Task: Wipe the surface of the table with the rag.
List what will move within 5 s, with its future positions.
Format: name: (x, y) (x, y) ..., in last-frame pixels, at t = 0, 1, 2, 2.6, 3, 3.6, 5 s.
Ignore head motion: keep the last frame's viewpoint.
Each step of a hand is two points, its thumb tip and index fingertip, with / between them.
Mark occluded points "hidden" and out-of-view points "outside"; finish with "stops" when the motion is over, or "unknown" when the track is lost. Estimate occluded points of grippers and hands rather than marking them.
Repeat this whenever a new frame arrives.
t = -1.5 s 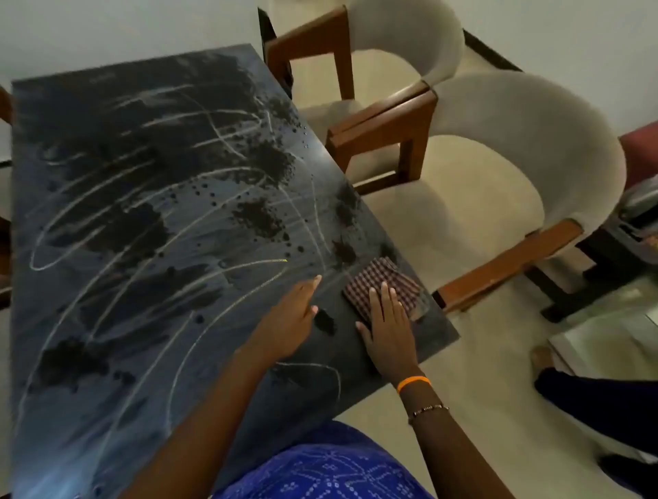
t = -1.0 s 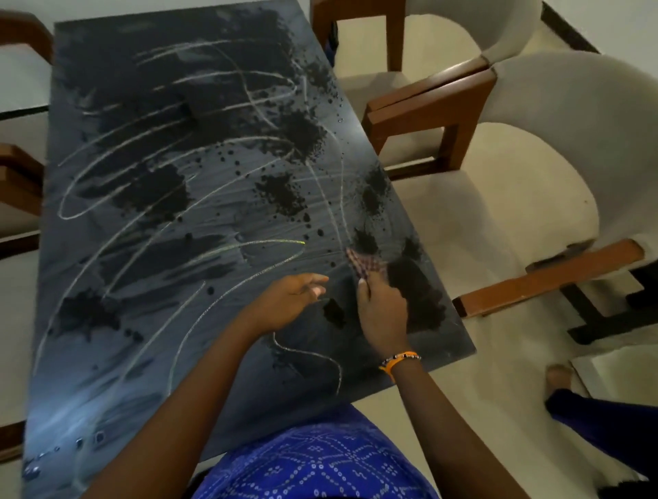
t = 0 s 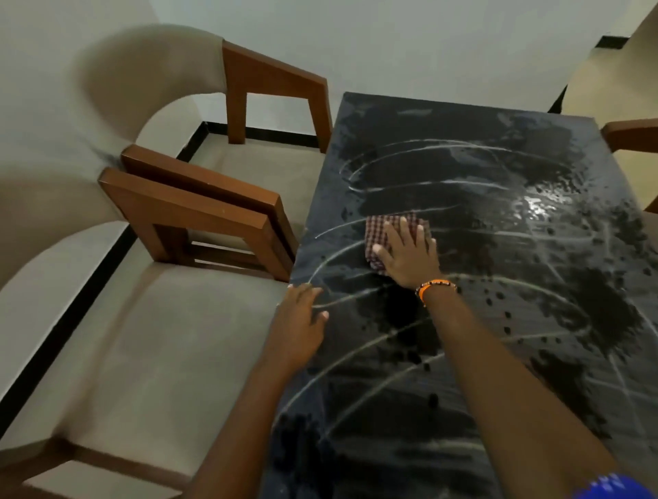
checkered rag: (396, 241) (466, 239) (631, 285) (467, 235) outside (543, 291) (338, 259)
left hand: (325, 312)/(320, 287) (349, 305)/(303, 259) (460, 336)/(434, 282) (511, 345)/(477, 286) (532, 368)/(505, 299) (526, 370)/(502, 302) (290, 325)/(278, 293)
right hand: (377, 247)/(389, 225) (432, 240)/(451, 220) (602, 294)/(619, 273) (450, 256)/(445, 229) (633, 272)/(644, 249) (519, 312)/(513, 280) (304, 270)/(312, 238)

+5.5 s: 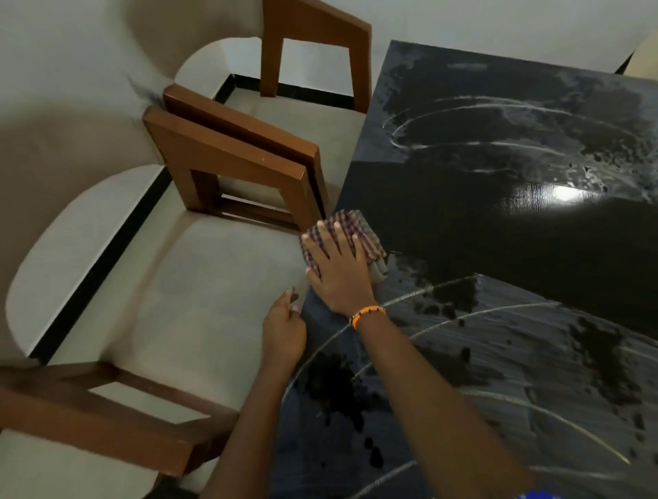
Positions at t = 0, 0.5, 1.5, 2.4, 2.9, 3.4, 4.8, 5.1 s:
checkered rag: (345, 244) (508, 273) (414, 295) (388, 308) outside (580, 323) (651, 442) (482, 382)
left hand: (291, 304)/(290, 285) (314, 309)/(307, 282) (288, 336)/(292, 308) (338, 351)/(325, 309) (557, 421)/(537, 359) (570, 429)/(533, 355) (568, 458)/(564, 407) (412, 419)/(408, 372)
right hand: (312, 266)/(309, 234) (475, 279)/(482, 249) (386, 314)/(383, 275) (363, 338)/(357, 298) outside (535, 328)/(551, 291) (590, 429)/(620, 389) (438, 392)/(449, 345)

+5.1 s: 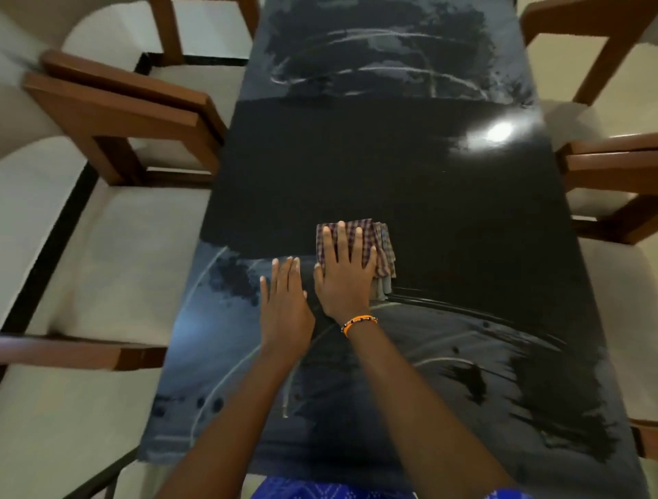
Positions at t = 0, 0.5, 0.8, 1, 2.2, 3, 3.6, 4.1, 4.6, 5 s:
checkered rag: (355, 254) (220, 232) (222, 220) (203, 280) (199, 329) (548, 359) (404, 304) (590, 308) (624, 440) (551, 415)
left hand: (297, 287)/(290, 254) (169, 308)/(159, 276) (173, 325)/(186, 310) (169, 332)/(189, 323) (165, 366)/(181, 364) (342, 392)/(349, 360) (361, 389)/(356, 354) (476, 424)/(465, 368) (473, 434)/(463, 371) (439, 425)/(433, 368)
right hand: (320, 268)/(328, 233) (189, 256)/(192, 229) (194, 244)/(191, 220) (175, 312)/(172, 282) (167, 365)/(165, 323) (503, 351)/(531, 322) (373, 318)/(375, 278) (555, 305)/(571, 273) (584, 431)/(594, 390) (504, 401)/(523, 362)

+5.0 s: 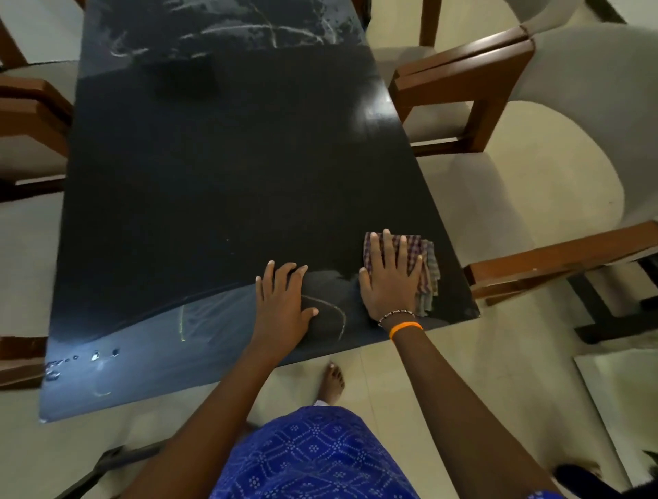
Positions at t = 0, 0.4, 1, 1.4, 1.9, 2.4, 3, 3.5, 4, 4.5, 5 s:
checkered rag: (400, 269) (278, 257) (76, 326) (234, 283) (155, 324) (156, 343) (120, 371) (165, 364) (408, 320) (337, 336) (338, 300)
left hand: (315, 302)/(302, 260) (206, 333)/(179, 300) (31, 388)/(9, 356) (51, 360)/(58, 344) (43, 395)/(57, 376) (47, 416)/(60, 405) (56, 430)/(74, 407) (117, 422)/(135, 403) (247, 394)/(261, 372) (261, 404)/(276, 383) (278, 396)/(290, 374)
right hand: (364, 270)/(376, 238) (241, 270)/(244, 232) (39, 370)/(27, 335) (206, 298)/(211, 260) (111, 343)/(128, 296) (138, 379)/(117, 341) (78, 412)/(91, 355) (166, 408)/(116, 380) (394, 353)/(382, 305) (300, 363)/(304, 318) (310, 319)/(301, 286)

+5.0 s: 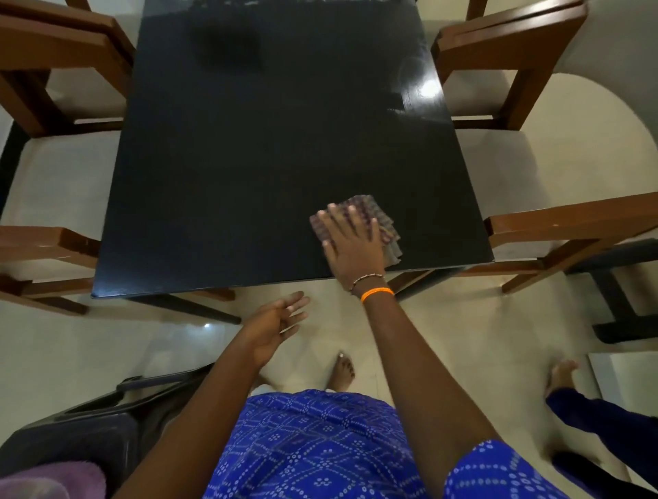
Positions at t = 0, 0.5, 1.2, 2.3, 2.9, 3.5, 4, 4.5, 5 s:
checkered rag: (357, 229) (476, 234) (464, 196) (345, 283) (291, 283) (93, 310) (29, 285) (145, 261) (121, 265)
left hand: (293, 306)/(306, 292) (334, 290)/(341, 277) (362, 285)/(368, 276) (280, 301)/(291, 288) (216, 314)/(223, 298) (82, 368)/(88, 341) (84, 363)/(90, 344) (96, 322)/(110, 298) (64, 303)/(79, 285)
right hand: (329, 243)/(323, 214) (448, 234)/(463, 207) (441, 195)/(454, 169) (353, 275)/(376, 267) (292, 278)/(321, 276) (89, 304)/(118, 290) (38, 300)/(30, 270) (130, 300)/(124, 261) (120, 311)/(98, 287)

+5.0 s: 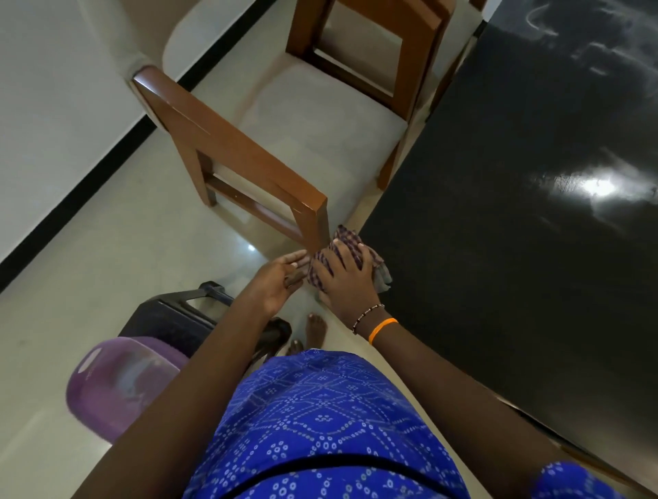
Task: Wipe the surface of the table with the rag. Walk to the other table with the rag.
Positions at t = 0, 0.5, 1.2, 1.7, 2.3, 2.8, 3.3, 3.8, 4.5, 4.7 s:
checkered rag: (350, 261) (276, 194) (48, 88) outside outside outside outside outside outside outside
left hand: (298, 269)/(308, 255) (228, 195)/(257, 207) (32, 78)/(51, 79) outside outside outside outside outside outside outside
right hand: (325, 299)/(322, 267) (259, 172)/(251, 172) (32, 42)/(65, 82) outside outside outside outside outside outside outside

